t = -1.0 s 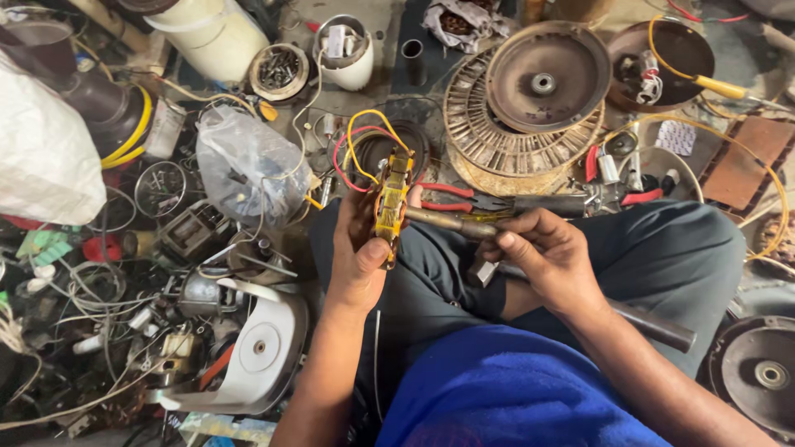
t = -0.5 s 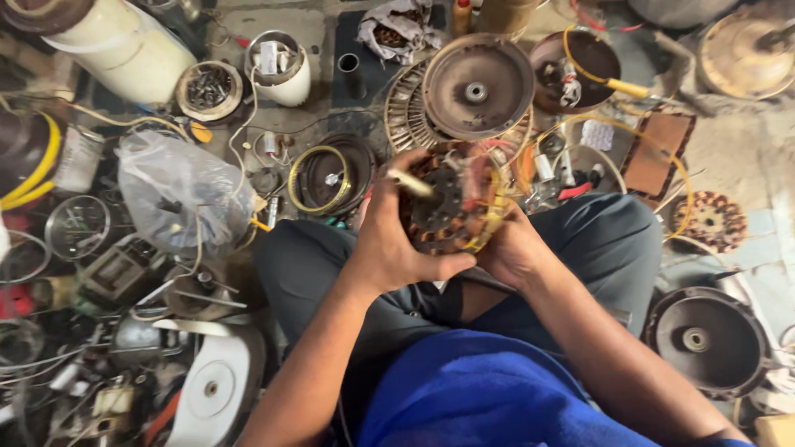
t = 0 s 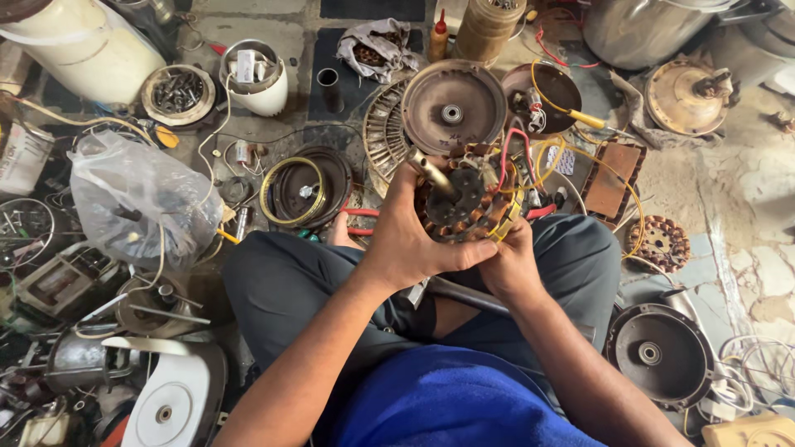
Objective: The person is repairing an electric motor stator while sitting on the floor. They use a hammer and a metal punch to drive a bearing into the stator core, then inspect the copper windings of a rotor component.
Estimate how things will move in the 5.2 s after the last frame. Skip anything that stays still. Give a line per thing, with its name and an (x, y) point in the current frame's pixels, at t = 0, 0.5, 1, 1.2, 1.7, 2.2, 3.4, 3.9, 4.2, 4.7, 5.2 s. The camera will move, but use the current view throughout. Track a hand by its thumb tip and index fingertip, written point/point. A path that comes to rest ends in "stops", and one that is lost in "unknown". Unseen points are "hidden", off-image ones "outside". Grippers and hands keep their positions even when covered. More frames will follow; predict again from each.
copper-wound motor stator with shaft and wires: (466, 199) (474, 218) (466, 203) (463, 205) (462, 202) (468, 202) (468, 201) (462, 190) (398, 191) (363, 150) (312, 24)
left hand: (490, 249)/(446, 169) (463, 290)/(472, 182) (474, 280)/(437, 160) (470, 273)/(440, 173) (474, 266)/(449, 181) (487, 267)/(453, 181) (454, 247)/(453, 210) (448, 220)/(428, 190) (395, 201)/(380, 201) (355, 150)/(348, 134) outside
right hand: (468, 228)/(469, 206) (488, 222)/(462, 185) (483, 224)/(458, 189) (479, 216)/(457, 201) (484, 223)/(453, 194) (483, 223)/(469, 189) (474, 226)/(466, 210) (464, 206)/(448, 201) (424, 229)/(441, 193) (370, 173)/(374, 122) outside/(308, 2)

